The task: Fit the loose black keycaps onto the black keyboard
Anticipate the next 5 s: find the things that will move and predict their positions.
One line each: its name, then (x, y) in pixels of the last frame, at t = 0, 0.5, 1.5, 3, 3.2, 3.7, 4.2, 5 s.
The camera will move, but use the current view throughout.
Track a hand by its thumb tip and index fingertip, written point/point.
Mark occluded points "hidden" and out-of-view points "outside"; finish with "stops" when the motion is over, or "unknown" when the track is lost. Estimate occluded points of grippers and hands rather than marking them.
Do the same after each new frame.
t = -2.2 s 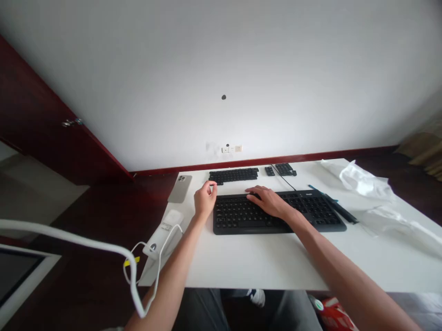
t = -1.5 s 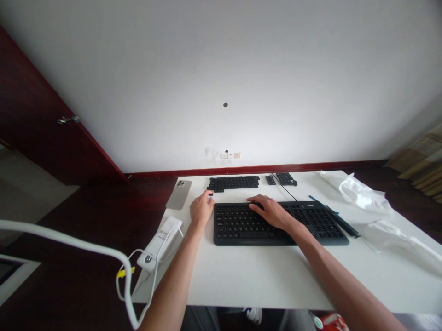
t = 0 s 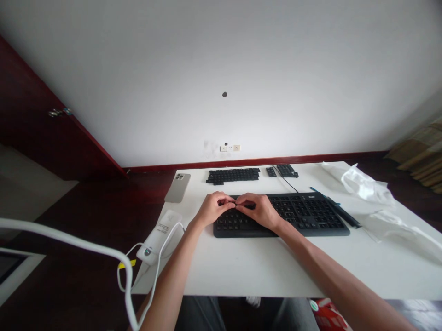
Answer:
black keycap: (234, 202) (226, 218) (218, 228) (217, 233) (217, 233) (218, 228) (218, 227) hidden
left hand: (236, 205)/(237, 203) (221, 189)/(222, 193) (222, 190)/(223, 194) (211, 187)/(213, 188) (211, 189)/(214, 189) stops
right hand: (238, 207)/(237, 206) (228, 220)/(226, 218) (221, 230)/(215, 231) (218, 239)/(219, 234) (217, 238)/(219, 234) (221, 229)/(216, 228) (220, 227)/(216, 227) (221, 232)/(221, 236)

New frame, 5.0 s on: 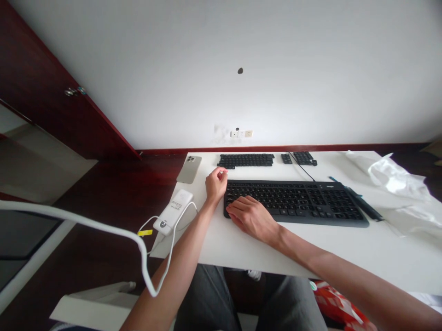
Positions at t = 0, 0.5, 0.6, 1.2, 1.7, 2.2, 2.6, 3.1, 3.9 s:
right hand: (232, 213)/(231, 216) (235, 212)/(230, 214) (234, 211)/(229, 212) (244, 196)/(237, 195) (246, 156)/(245, 156) (237, 151)/(237, 152) stops

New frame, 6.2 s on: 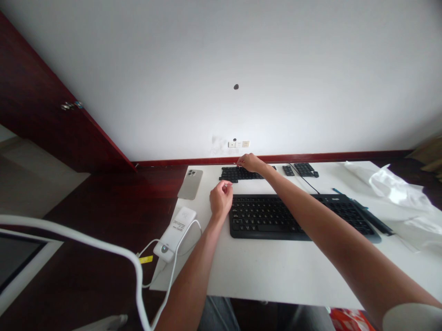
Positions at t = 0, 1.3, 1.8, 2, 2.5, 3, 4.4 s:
black keycap: hidden (229, 184) (232, 187) (232, 188) (240, 194) (253, 198) (243, 229)
left hand: (229, 187)/(232, 187) (223, 189)/(227, 183) (230, 188)/(230, 186) (230, 188)/(231, 188) (245, 195)/(245, 196) (249, 196)/(250, 199) (235, 188)/(237, 190)
right hand: (240, 164)/(238, 166) (283, 188)/(277, 190) (278, 192)/(272, 194) (276, 194)/(269, 196) (264, 203)/(255, 194) (261, 206)/(254, 201) (246, 231)/(242, 230)

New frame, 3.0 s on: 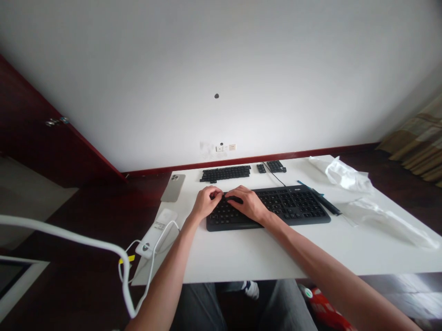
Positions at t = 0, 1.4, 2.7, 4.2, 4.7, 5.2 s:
black keycap: (224, 195) (215, 223) (215, 223) hidden hidden hidden
left hand: (221, 193)/(222, 196) (211, 188)/(213, 190) (211, 188)/(213, 189) (205, 189)/(211, 181) (207, 187)/(211, 183) (208, 188)/(209, 185)
right hand: (231, 201)/(224, 197) (218, 224)/(214, 224) (218, 222)/(214, 223) (229, 204)/(226, 206) stops

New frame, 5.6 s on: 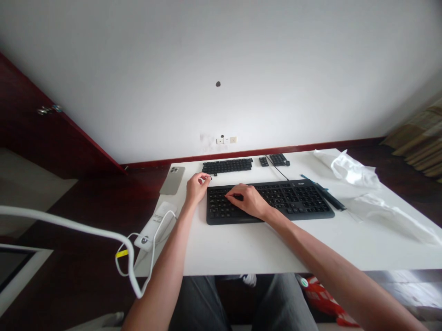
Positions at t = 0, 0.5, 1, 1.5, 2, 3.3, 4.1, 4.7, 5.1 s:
black keycap: (211, 178) (230, 188) (229, 190) (221, 212) (221, 216) hidden hidden hidden hidden
left hand: (209, 179)/(210, 179) (231, 189)/(229, 188) (223, 182)/(223, 185) (214, 179)/(214, 182) stops
right hand: (230, 197)/(226, 198) (232, 192)/(229, 188) (231, 194)/(228, 189) (223, 215)/(221, 212) (223, 217)/(221, 218) (224, 219)/(227, 224) (227, 223)/(224, 227) (226, 220)/(224, 222) (237, 183)/(233, 184)

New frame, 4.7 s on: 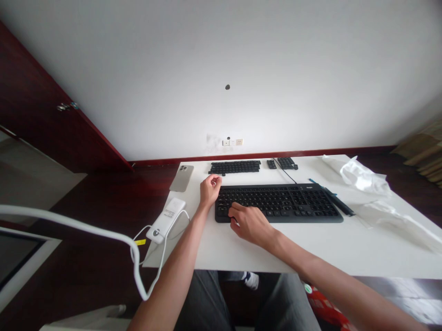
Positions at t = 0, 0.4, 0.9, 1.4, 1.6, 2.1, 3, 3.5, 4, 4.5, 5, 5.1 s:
black keycap: (224, 175) (224, 175) (225, 174) (224, 174) (224, 178) (223, 178) (240, 183) (241, 188) (237, 208) (236, 212) hidden hidden
left hand: (221, 178)/(221, 181) (221, 179)/(222, 181) (220, 178)/(225, 175) (221, 177)/(226, 174) (222, 178)/(226, 176) (224, 179)/(225, 178) (243, 184)/(240, 180) (231, 175)/(230, 179) (225, 174)/(225, 179) stops
right hand: (235, 219)/(233, 220) (247, 183)/(242, 184) (252, 183)/(247, 183) (252, 183)/(247, 184) (252, 183)/(247, 184) (251, 183)/(247, 184) (242, 187)/(240, 183) (245, 192)/(240, 190) (241, 210)/(235, 211) (239, 213)/(234, 215) stops

